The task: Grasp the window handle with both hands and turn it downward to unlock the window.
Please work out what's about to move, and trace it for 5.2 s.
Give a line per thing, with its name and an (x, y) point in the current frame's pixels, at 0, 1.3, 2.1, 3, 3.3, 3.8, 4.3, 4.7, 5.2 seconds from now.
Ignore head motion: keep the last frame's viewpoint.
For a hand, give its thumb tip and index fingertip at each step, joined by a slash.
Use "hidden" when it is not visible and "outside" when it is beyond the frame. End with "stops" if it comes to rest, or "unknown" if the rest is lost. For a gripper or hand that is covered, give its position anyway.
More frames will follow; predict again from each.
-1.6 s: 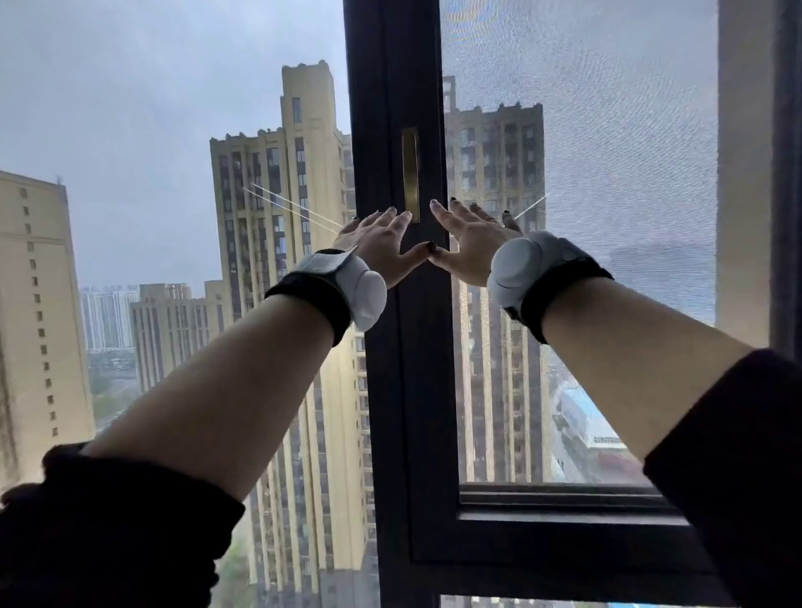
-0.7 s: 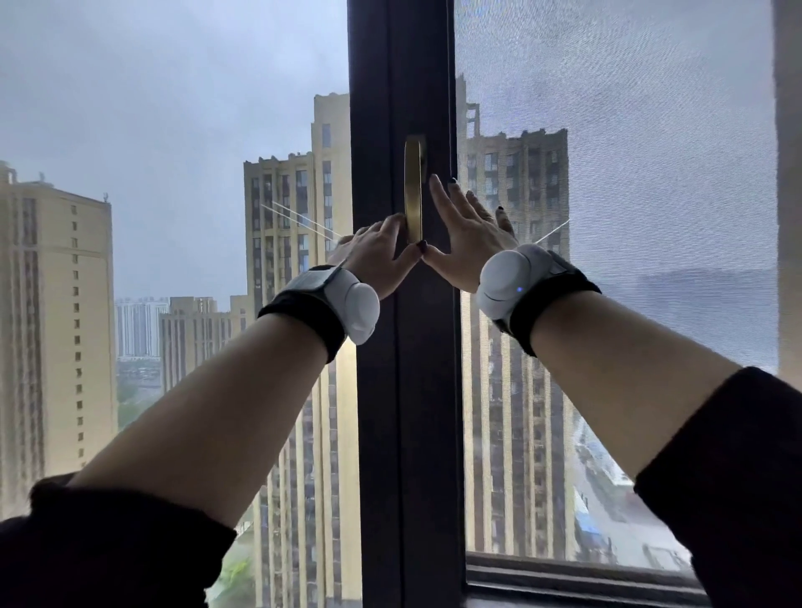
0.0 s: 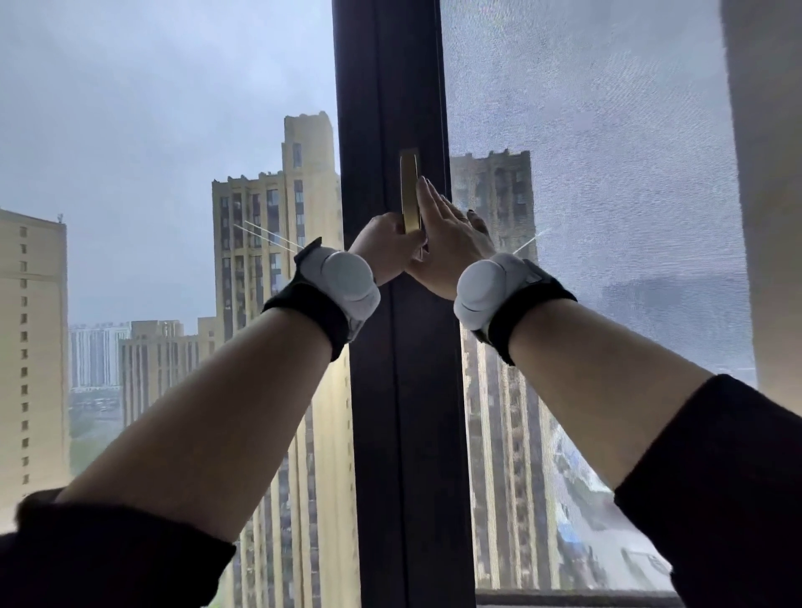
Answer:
brass window handle: (410, 198) (422, 192) (442, 190) (456, 173) (457, 169) (465, 152) stops
left hand: (421, 235)/(423, 249) (435, 210)/(415, 211) (436, 218)/(425, 161) (458, 161)/(437, 165) (453, 160)/(438, 156) (452, 144)/(432, 145) (427, 175)/(417, 149) (416, 172)/(417, 157) (415, 166)/(416, 157)
right hand: (402, 248)/(420, 170) (426, 233)/(415, 186) (454, 228)/(431, 158) (457, 216)/(458, 148) (454, 211)/(457, 142) (442, 188)/(456, 117) (436, 167)/(440, 131) (440, 153)/(438, 143) (441, 147)/(441, 142)

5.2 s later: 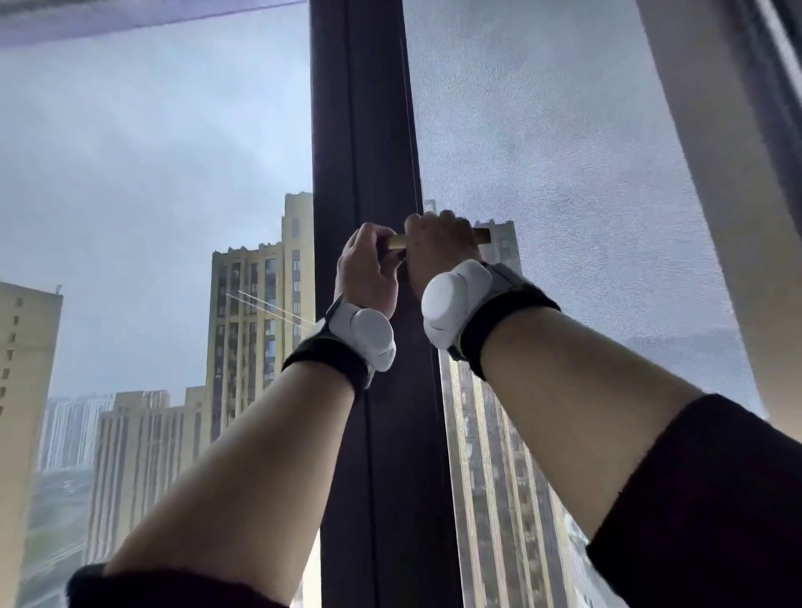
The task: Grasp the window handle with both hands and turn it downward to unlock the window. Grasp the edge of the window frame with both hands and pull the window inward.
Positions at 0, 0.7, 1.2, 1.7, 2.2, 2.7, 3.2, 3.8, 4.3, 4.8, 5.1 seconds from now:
brass window handle: (435, 239) (431, 240) (439, 228) (455, 193) (456, 194) (471, 190) (469, 151) stops
black-framed window sash: (576, 295) (576, 295) (576, 295) (606, 265) (623, 296) (628, 307) (642, 324) (637, 359) (651, 383) (696, 416) (721, 441)
left hand: (390, 252)/(390, 243) (396, 255)/(393, 243) (396, 245)/(395, 234) (407, 233)/(397, 206) (382, 290)/(379, 317) (397, 292)/(391, 296) (382, 298)/(384, 297) (395, 292)/(391, 282) (353, 303)/(380, 324) (377, 418)/(403, 438) (389, 449)/(426, 442)
right hand: (415, 235)/(415, 228) (418, 239)/(416, 230) (423, 230)/(421, 218) (432, 209)/(425, 197) (437, 207)/(423, 189) (419, 299)/(417, 205) (349, 413)/(409, 324) (346, 407)/(395, 289) (340, 399)/(421, 322) (359, 420)/(423, 287) (368, 476)/(440, 317)

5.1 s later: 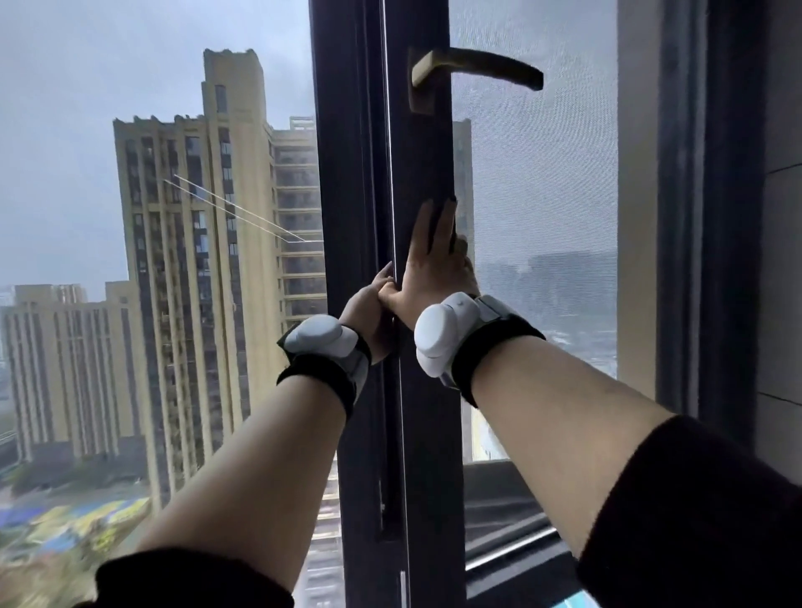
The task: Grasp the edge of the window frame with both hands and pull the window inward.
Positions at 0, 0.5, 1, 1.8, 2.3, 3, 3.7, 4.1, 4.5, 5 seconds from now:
black-framed window sash: (548, 263) (571, 282) (608, 293) (672, 305) (774, 337) outside outside outside outside outside
left hand: (390, 274)/(407, 277) (413, 288)/(428, 290) (453, 305)/(468, 308) (537, 289)/(558, 300) (735, 273)/(644, 290) outside outside outside unknown
right hand: (388, 275)/(430, 196) (413, 298)/(468, 204) (453, 300)/(510, 199) (579, 304)/(655, 175) (748, 349)/outside outside outside unknown

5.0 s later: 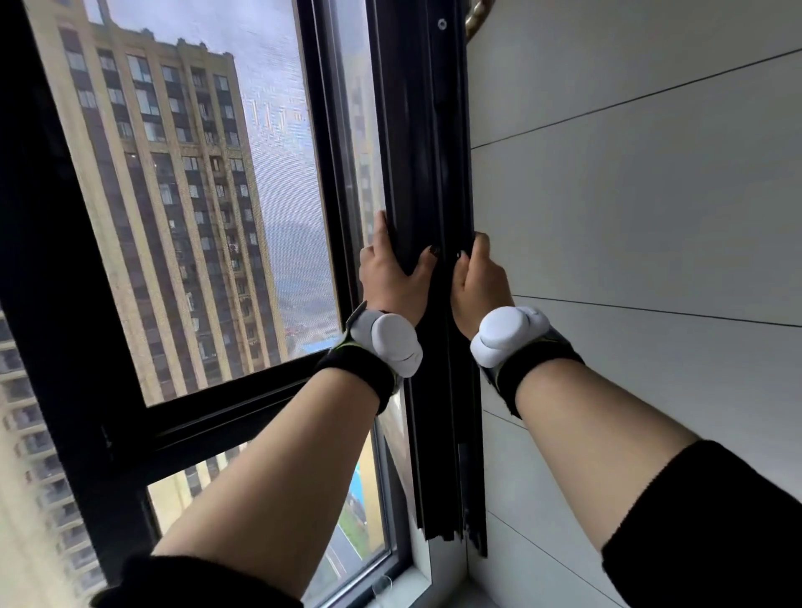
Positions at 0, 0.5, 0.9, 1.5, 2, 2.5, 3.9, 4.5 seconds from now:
black-framed window sash: (395, 251) (441, 244) (472, 236) (485, 238) (489, 237) (493, 238) (500, 243) (514, 242)
left hand: (430, 248)/(378, 209) (487, 240)/(434, 202) (523, 235)/(471, 200) (551, 232)/(500, 198) (570, 231)/(516, 197) (583, 231)/(538, 196) (618, 238)/(583, 201) (619, 237)/(586, 204)
right hand: (461, 248)/(467, 239) (521, 243)/(519, 235) (559, 240)/(553, 232) (584, 233)/(576, 230) (593, 232)/(590, 234) (599, 254)/(606, 236) (596, 274)/(614, 248) (596, 277)/(610, 252)

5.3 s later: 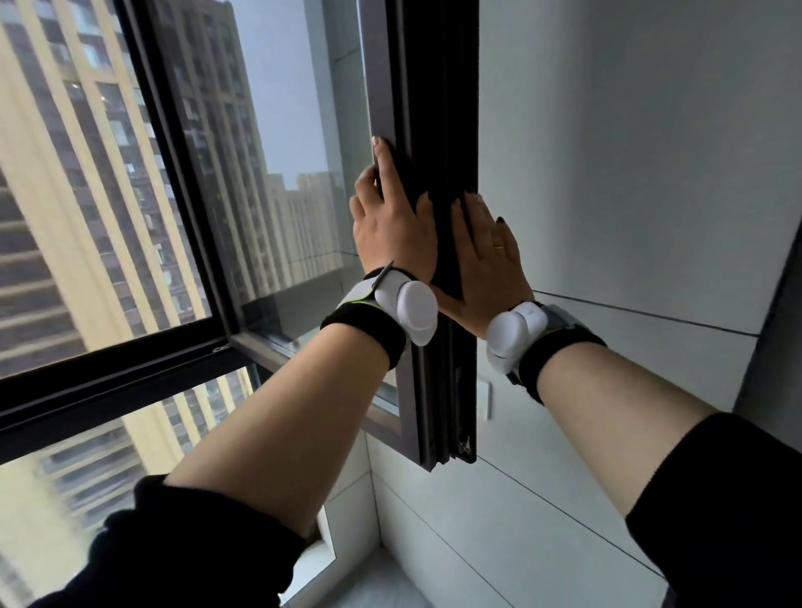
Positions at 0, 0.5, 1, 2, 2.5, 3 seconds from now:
black-framed window sash: (313, 201) (321, 188) (322, 189) (312, 191) (292, 199) (238, 203)
left hand: (422, 189)/(373, 138) (428, 201)/(365, 131) (467, 236)/(424, 145) (435, 245)/(423, 150) (419, 252)/(398, 152) (375, 267)/(347, 156)
right hand: (417, 283)/(458, 209) (444, 278)/(480, 214) (432, 278)/(435, 259) unknown

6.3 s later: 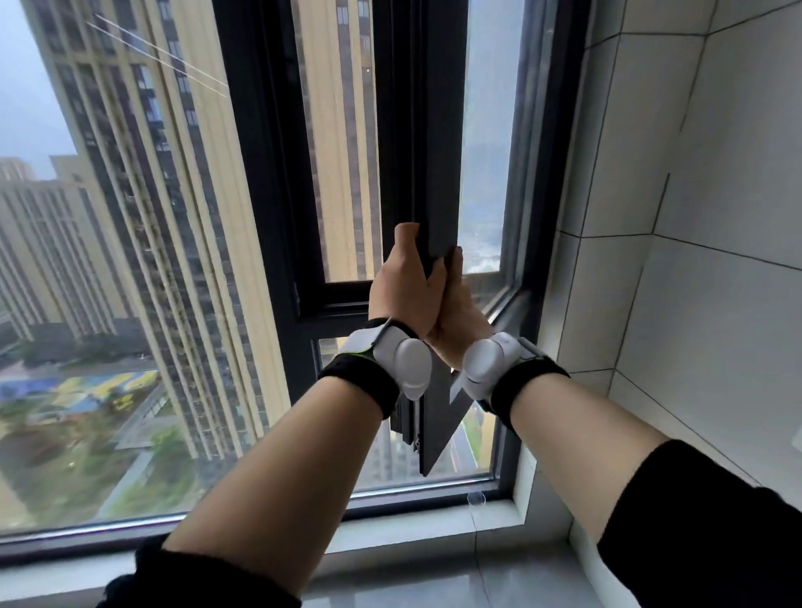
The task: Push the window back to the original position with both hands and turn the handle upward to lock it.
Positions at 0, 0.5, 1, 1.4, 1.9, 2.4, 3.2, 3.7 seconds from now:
black-framed window sash: (476, 188) (457, 189) (452, 192) (441, 199) (411, 196) (390, 192) (367, 190) (361, 189)
left hand: (439, 254)/(418, 229) (404, 261)/(396, 253) (384, 259)/(370, 249) (365, 254)/(349, 243) (334, 246)/(322, 239) (312, 239)/(303, 235) (296, 232)/(287, 228) (290, 226)/(280, 223)

